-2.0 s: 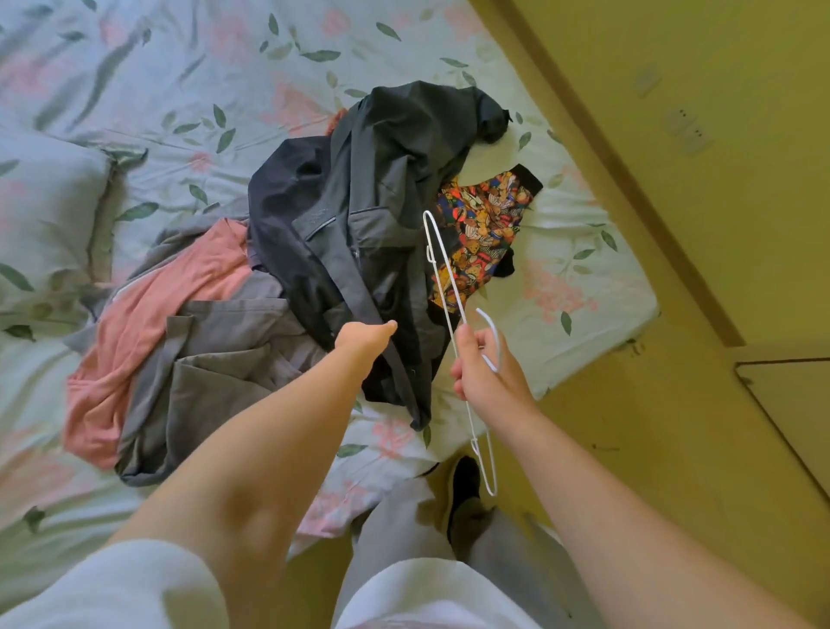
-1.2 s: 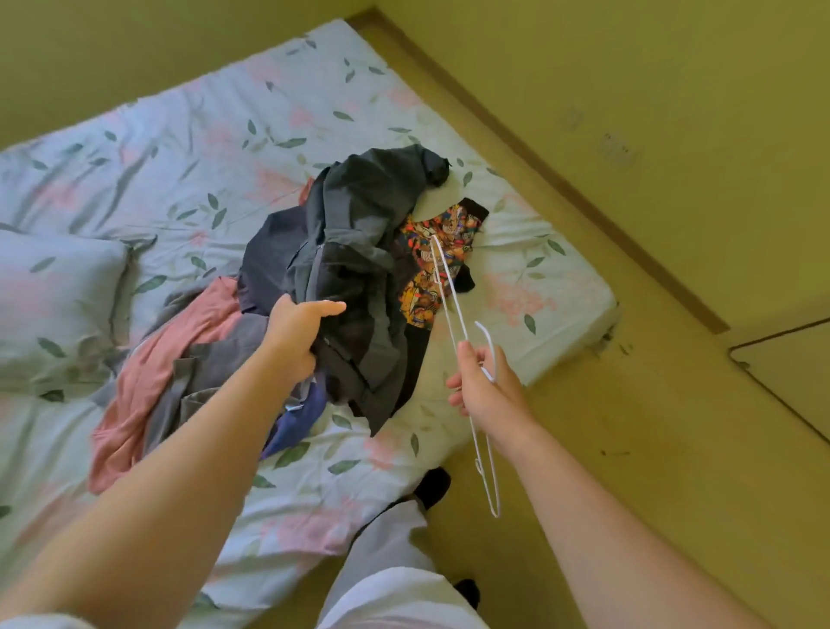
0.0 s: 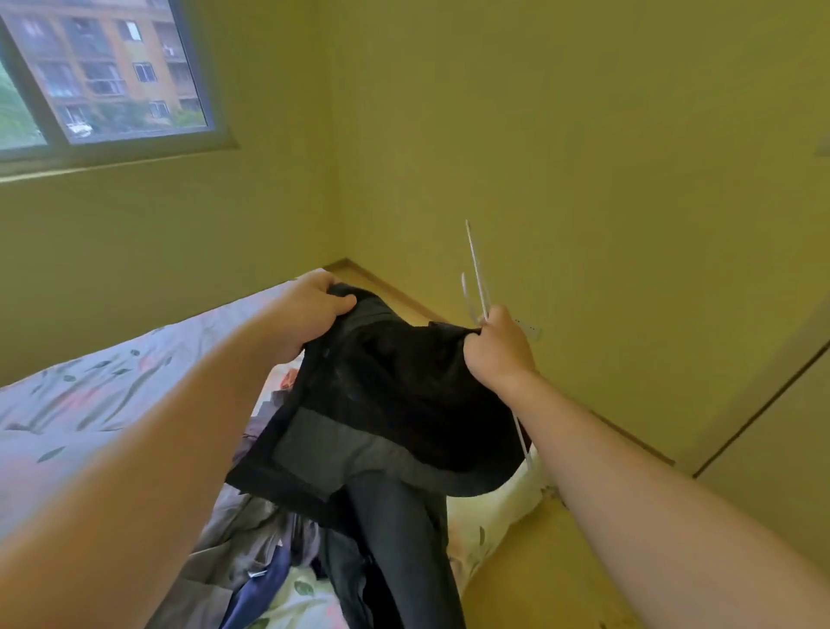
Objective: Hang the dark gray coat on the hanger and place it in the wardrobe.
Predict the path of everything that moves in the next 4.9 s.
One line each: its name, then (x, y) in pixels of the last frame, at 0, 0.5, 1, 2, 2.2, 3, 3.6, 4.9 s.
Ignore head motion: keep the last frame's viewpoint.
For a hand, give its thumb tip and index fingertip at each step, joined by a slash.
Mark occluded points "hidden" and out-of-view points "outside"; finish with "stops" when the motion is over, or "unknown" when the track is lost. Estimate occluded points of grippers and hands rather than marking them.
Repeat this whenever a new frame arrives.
dark gray zip-up coat: (383, 428) (424, 446) (469, 432) (475, 411) (471, 417) (498, 432) (465, 412) (483, 415)
white wire hanger: (495, 344) (495, 366) (553, 323) (567, 370) (589, 375) (639, 390) (606, 406) (541, 417)
left hand: (356, 297)/(354, 301) (425, 294)/(439, 279) (467, 346)/(447, 326) (555, 286)/(537, 298) (515, 331)/(518, 314) (511, 352)/(507, 342) (495, 275)/(466, 293) (552, 387)/(560, 344)
right hand: (481, 339)/(478, 327) (425, 345)/(458, 336) (538, 318)/(527, 293) (535, 351)/(539, 336) (576, 335)/(574, 321) (629, 338)/(623, 327) (582, 325)/(582, 357) (581, 356)/(581, 365)

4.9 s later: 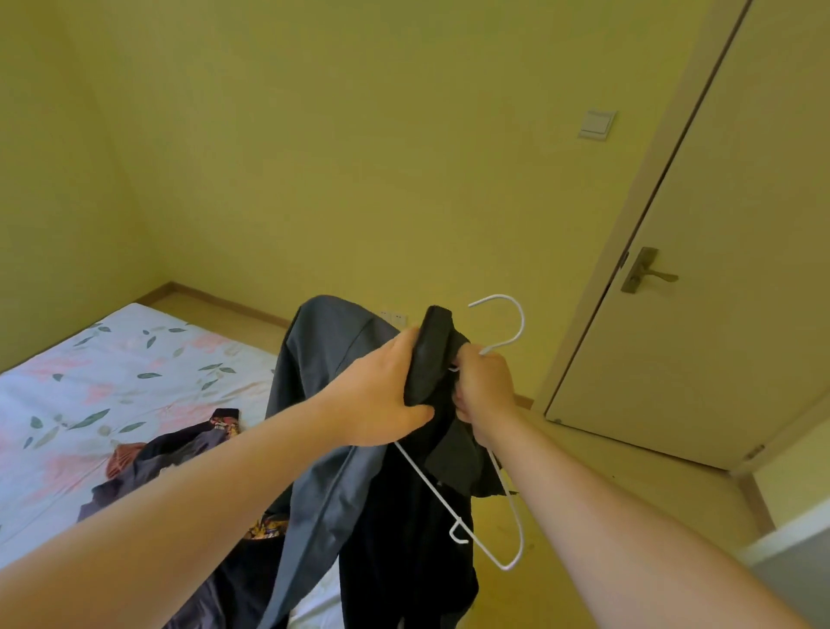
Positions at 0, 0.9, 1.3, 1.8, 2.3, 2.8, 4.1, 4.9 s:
dark gray zip-up coat: (376, 460) (378, 464) (367, 451) (398, 460) (359, 442) (345, 432) (472, 428) outside
white wire hanger: (434, 434) (437, 433) (380, 392) (404, 401) (378, 376) (329, 359) (468, 352) outside
left hand: (439, 405)/(436, 356) (457, 380)/(404, 377) (394, 342)/(366, 336) (417, 352)/(388, 350) (388, 323)/(362, 320) (345, 309)/(318, 308) (498, 308)/(489, 293) outside
right hand: (457, 359)/(459, 370) (452, 442)/(430, 414) (457, 405)/(446, 411) (439, 334)/(438, 343) (454, 378)/(455, 391) (446, 340)/(483, 335) (512, 341)/(531, 354) outside

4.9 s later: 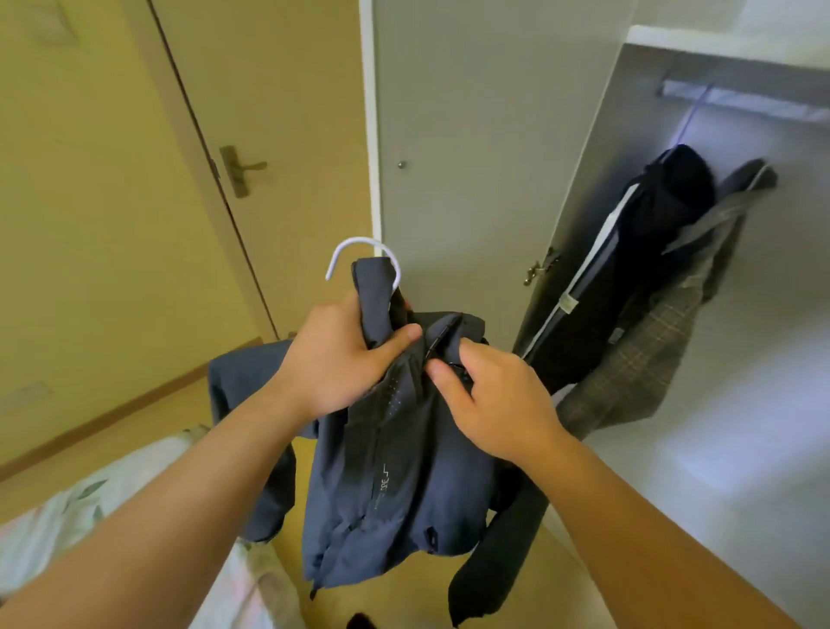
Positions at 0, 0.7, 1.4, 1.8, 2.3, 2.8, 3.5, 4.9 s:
dark gray zip-up coat: (396, 447) (769, 572) outside outside outside outside outside outside
white wire hanger: (383, 376) (733, 457) outside outside outside outside outside outside
left hand: (414, 324)/(383, 339) outside outside outside outside outside outside (713, 385)/(725, 388)
right hand: (433, 363)/(454, 381) outside outside outside outside outside outside (747, 432)/(758, 433)

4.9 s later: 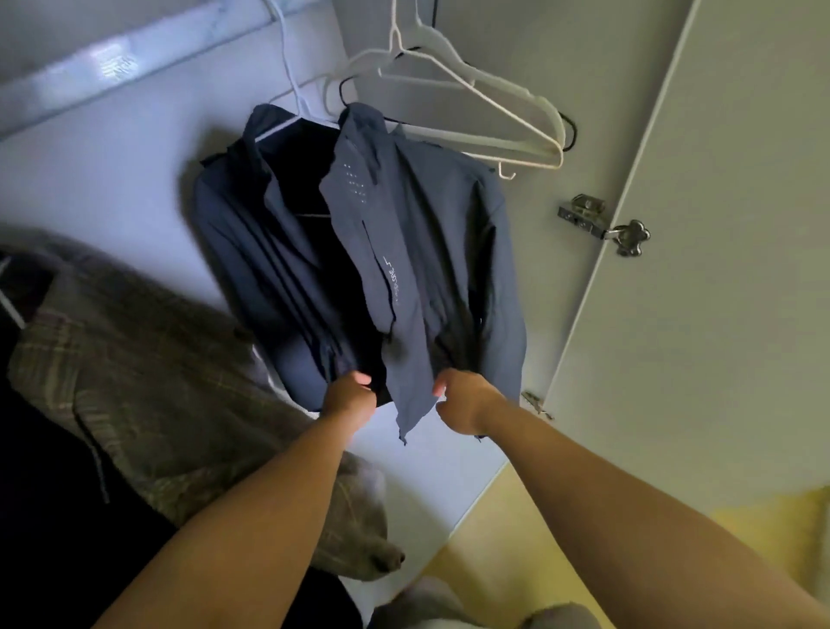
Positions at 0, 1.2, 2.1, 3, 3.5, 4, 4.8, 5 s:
dark gray zip-up coat: (383, 266) (389, 317) (408, 323) (400, 311) (406, 320) stops
left hand: (365, 395)/(366, 379) (432, 415)/(429, 396) (432, 405)/(434, 386) (410, 387)/(411, 387) (429, 403)/(430, 405) (431, 408)/(430, 412) (431, 407)/(420, 399) (430, 408)/(424, 404)
right hand: (442, 404)/(437, 385) (429, 422)/(423, 423) (441, 417)/(438, 424) (463, 408)/(462, 410) (446, 418)/(449, 416) (439, 417)/(441, 416) stops

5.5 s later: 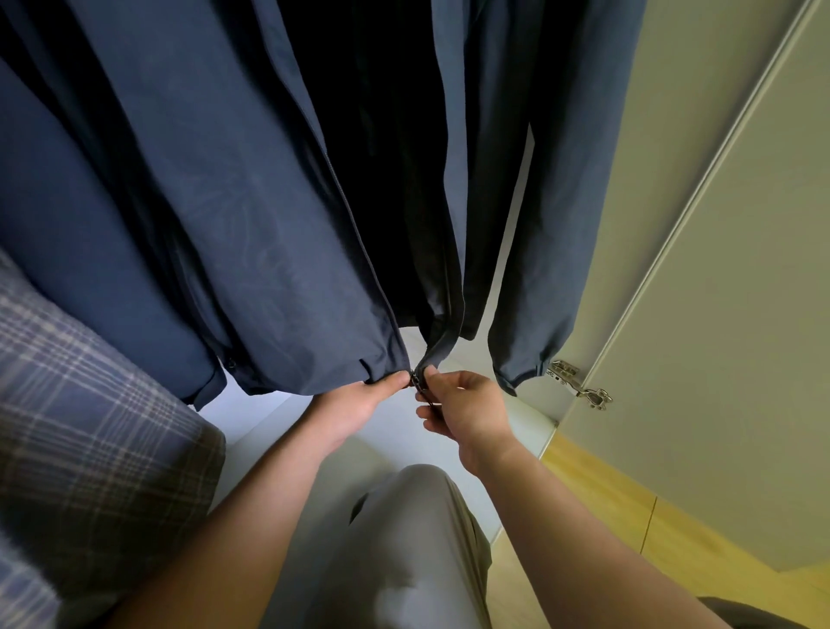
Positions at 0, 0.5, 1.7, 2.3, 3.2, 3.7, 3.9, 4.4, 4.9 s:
dark gray zip-up coat: (363, 175) (354, 168) (347, 156) (347, 166) (337, 162) (343, 124) (339, 103) (322, 64) (307, 51)
left hand: (404, 370)/(396, 366) (395, 364)/(381, 368) (397, 375)/(387, 371) (401, 382)/(396, 387) (385, 342)/(376, 342) (390, 322)/(393, 322) (394, 315)/(381, 339) (391, 296)/(372, 317) (400, 204)/(389, 220)
right hand: (428, 367)/(426, 389) (412, 379)/(428, 379) (412, 365)/(421, 365) (419, 365)/(420, 393) (413, 335)/(420, 366) (396, 320)/(397, 357) (411, 303)/(418, 343) (407, 212)/(411, 258) (413, 193)/(422, 240)

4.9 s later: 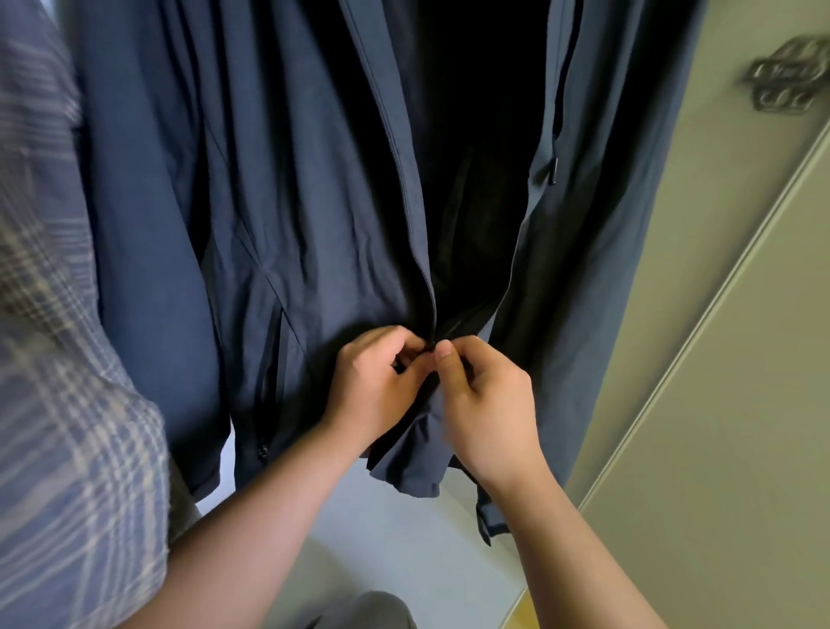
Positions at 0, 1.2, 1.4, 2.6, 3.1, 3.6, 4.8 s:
dark gray zip-up coat: (389, 233) (383, 156) (388, 169) (398, 91) (407, 87) (406, 68) (430, 30)
left hand: (429, 344)/(416, 352) (440, 247)/(423, 281) (438, 248)/(413, 279) (461, 149)/(433, 185) outside/(436, 34) outside/(437, 8) outside
right hand: (445, 343)/(444, 379) (461, 224)/(461, 262) (469, 178)/(466, 218) outside outside outside outside

